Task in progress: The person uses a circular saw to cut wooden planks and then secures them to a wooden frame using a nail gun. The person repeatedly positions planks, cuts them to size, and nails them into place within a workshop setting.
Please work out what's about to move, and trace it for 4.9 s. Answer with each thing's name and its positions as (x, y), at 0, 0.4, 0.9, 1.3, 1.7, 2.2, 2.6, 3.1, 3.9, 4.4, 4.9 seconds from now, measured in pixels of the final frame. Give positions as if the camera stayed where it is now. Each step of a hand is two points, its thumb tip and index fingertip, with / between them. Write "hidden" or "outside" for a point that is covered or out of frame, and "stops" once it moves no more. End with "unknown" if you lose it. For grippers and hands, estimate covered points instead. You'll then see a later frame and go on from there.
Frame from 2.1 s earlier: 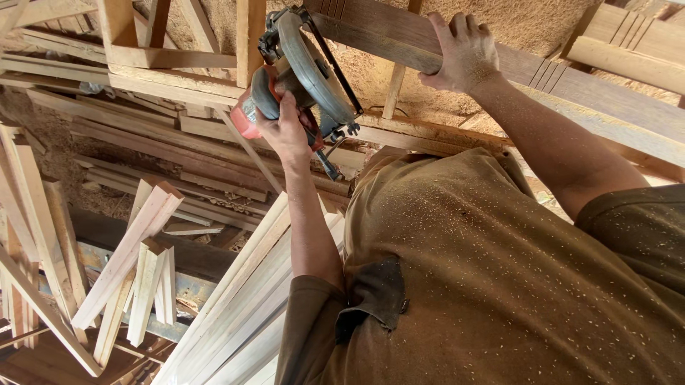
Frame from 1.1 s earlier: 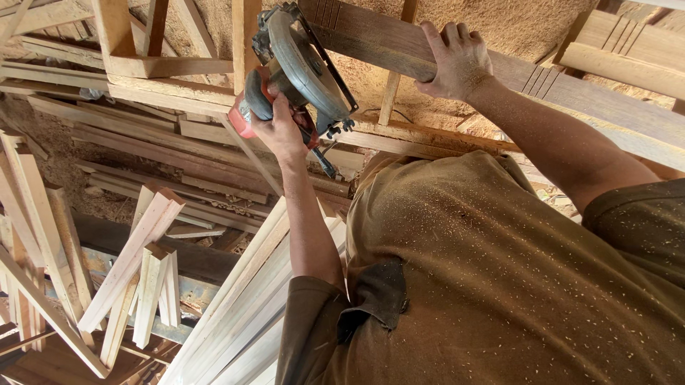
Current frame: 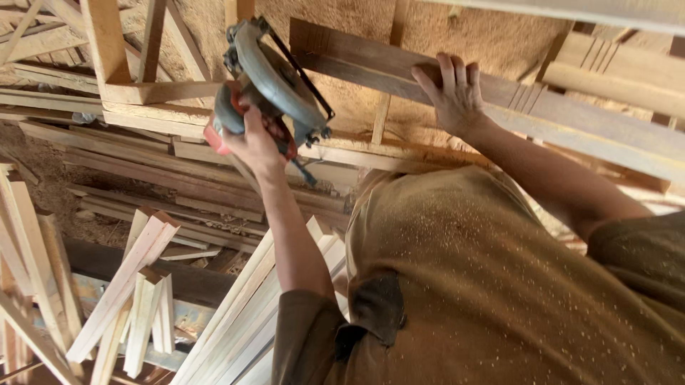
red and gray circular saw: (268, 94) (249, 121) (276, 115) (281, 113) (288, 117) (292, 109) (290, 104) (289, 95) (286, 84) (257, 101) (256, 115)
long brown grooved plank: (507, 102) (513, 84) (511, 85) (510, 98) (509, 95) (510, 94) (511, 96) (513, 98) (513, 99) (505, 101) (501, 92)
left hand: (252, 110)/(229, 87) (238, 144)/(220, 121) (267, 138)/(249, 114) (273, 133)/(254, 112) (279, 133)/(274, 123) (281, 125)/(261, 105) (278, 124)/(258, 104) (281, 116)/(262, 94) (277, 101)/(263, 84) (248, 112)/(232, 92) (254, 130)/(240, 117)
right hand: (431, 104)/(409, 65) (446, 63)/(443, 35) (433, 84)/(429, 28) (427, 106)/(422, 44) (427, 101)/(421, 45) (428, 100)/(424, 46) (432, 101)/(425, 47) (433, 102)/(427, 48) (434, 104)/(427, 47) stops

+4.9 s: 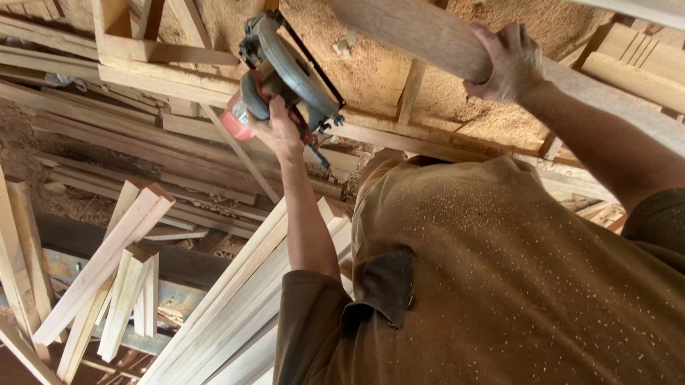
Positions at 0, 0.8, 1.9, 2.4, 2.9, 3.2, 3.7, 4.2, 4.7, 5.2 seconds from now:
red and gray circular saw: (280, 83) (281, 84) (287, 103) (289, 103) (284, 100) (283, 96) (288, 91) (302, 93) (340, 93) (341, 92)
long brown grooved plank: (541, 81) (547, 92) (553, 71) (581, 101) (603, 124) (613, 135) (568, 131) (551, 117) (541, 121) (536, 124)
left hand: (278, 101)/(261, 84) (283, 106)/(272, 95) (280, 117)/(258, 90) (278, 117)/(266, 94) (274, 110)/(256, 85) (271, 110)/(250, 84) (275, 109)/(254, 84) (289, 107)/(268, 78) (326, 108)/(306, 77) (321, 108)/(302, 79)
right hand: (463, 89)/(470, 22) (461, 93)/(475, 25) (553, 121)/(561, 37) unknown

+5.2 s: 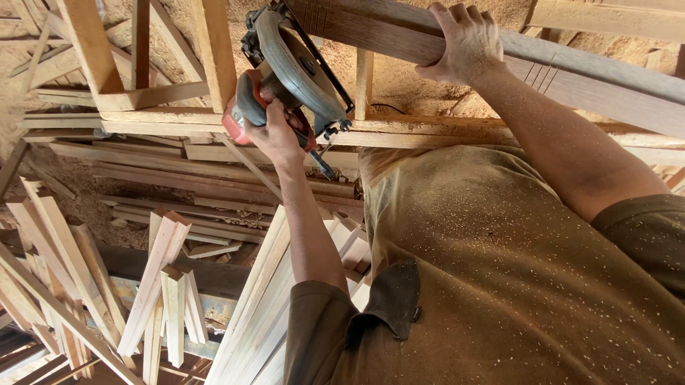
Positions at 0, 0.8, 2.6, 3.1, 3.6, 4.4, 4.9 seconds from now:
red and gray circular saw: (291, 83) (286, 76) (277, 108) (291, 111) stops
long brown grooved plank: (524, 66) (526, 71) (529, 64) hidden hidden (515, 84) (513, 90)
left hand: (272, 104)/(249, 80) (266, 98)/(245, 72) (261, 135)/(235, 105) (274, 138)/(245, 111) (276, 134)/(256, 109) (277, 133)/(255, 111) (269, 126)/(251, 108)
right hand: (423, 71)/(433, 3) (421, 74)/(432, 12) (471, 66)/(456, 26) unknown

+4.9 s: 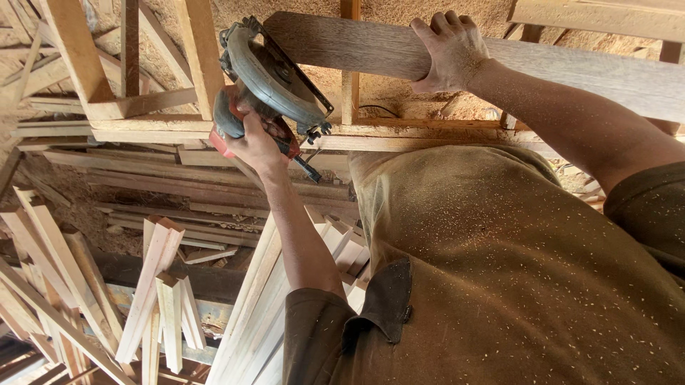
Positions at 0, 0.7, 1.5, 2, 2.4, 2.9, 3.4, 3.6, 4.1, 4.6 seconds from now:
red and gray circular saw: (270, 94) (242, 98) (215, 104) (218, 104) (225, 111) (227, 110) (219, 104) (216, 106) (203, 112) (199, 112)
long brown grooved plank: (503, 66) (506, 61) (531, 60) (536, 60) (555, 69) (570, 44) (554, 49) (549, 34) (508, 61) (494, 68)
left hand: (246, 110)/(226, 92) (219, 113)/(202, 89) (210, 123)/(207, 115) (212, 120)/(202, 111) (216, 127)/(197, 108) (210, 123)/(193, 105) (210, 122)/(197, 108) (208, 123)/(188, 104) (197, 125)/(189, 115) (194, 126)/(186, 116)
right hand: (411, 87)/(411, 19) (416, 87)/(415, 11) (419, 81)/(423, 5) (451, 85)/(450, 26) (488, 73)/(471, 33) (491, 67)/(499, 35) (525, 46)/(561, 24) (535, 40)/(561, 23) (519, 55)/(534, 53) (500, 52)/(523, 64)

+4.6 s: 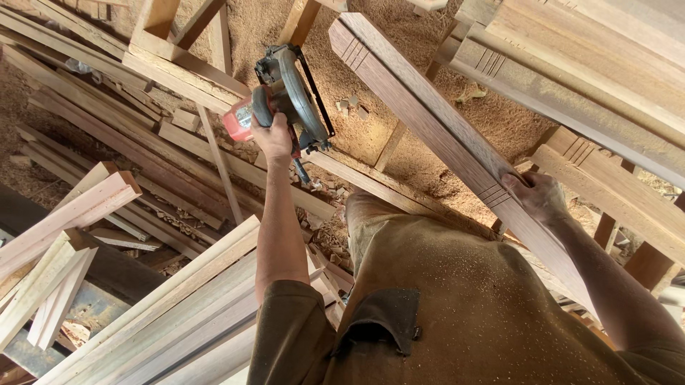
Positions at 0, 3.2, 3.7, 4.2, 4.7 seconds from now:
long brown grooved plank: (495, 186) outside outside outside outside
left hand: (278, 112)/(274, 102) outside outside outside outside

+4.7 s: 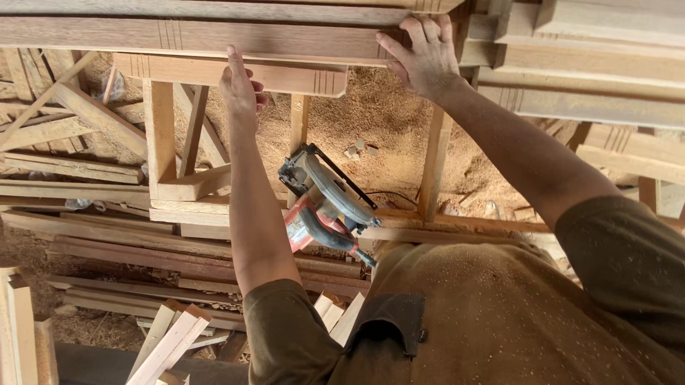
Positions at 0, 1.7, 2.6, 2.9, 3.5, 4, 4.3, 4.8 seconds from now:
red and gray circular saw: (325, 203) (328, 209) (336, 208) (383, 214) (405, 203) (406, 199) (407, 198) (402, 192)
short light grooved plank: (648, 154) hidden (522, 182) stops
left hand: (227, 45)/(253, 73) (332, 221)/(326, 217) (342, 226)/(327, 208) (396, 240)/(373, 216) (416, 223)/(402, 204) (415, 217)/(397, 202) (414, 219)/(396, 201) (411, 211)/(394, 193)

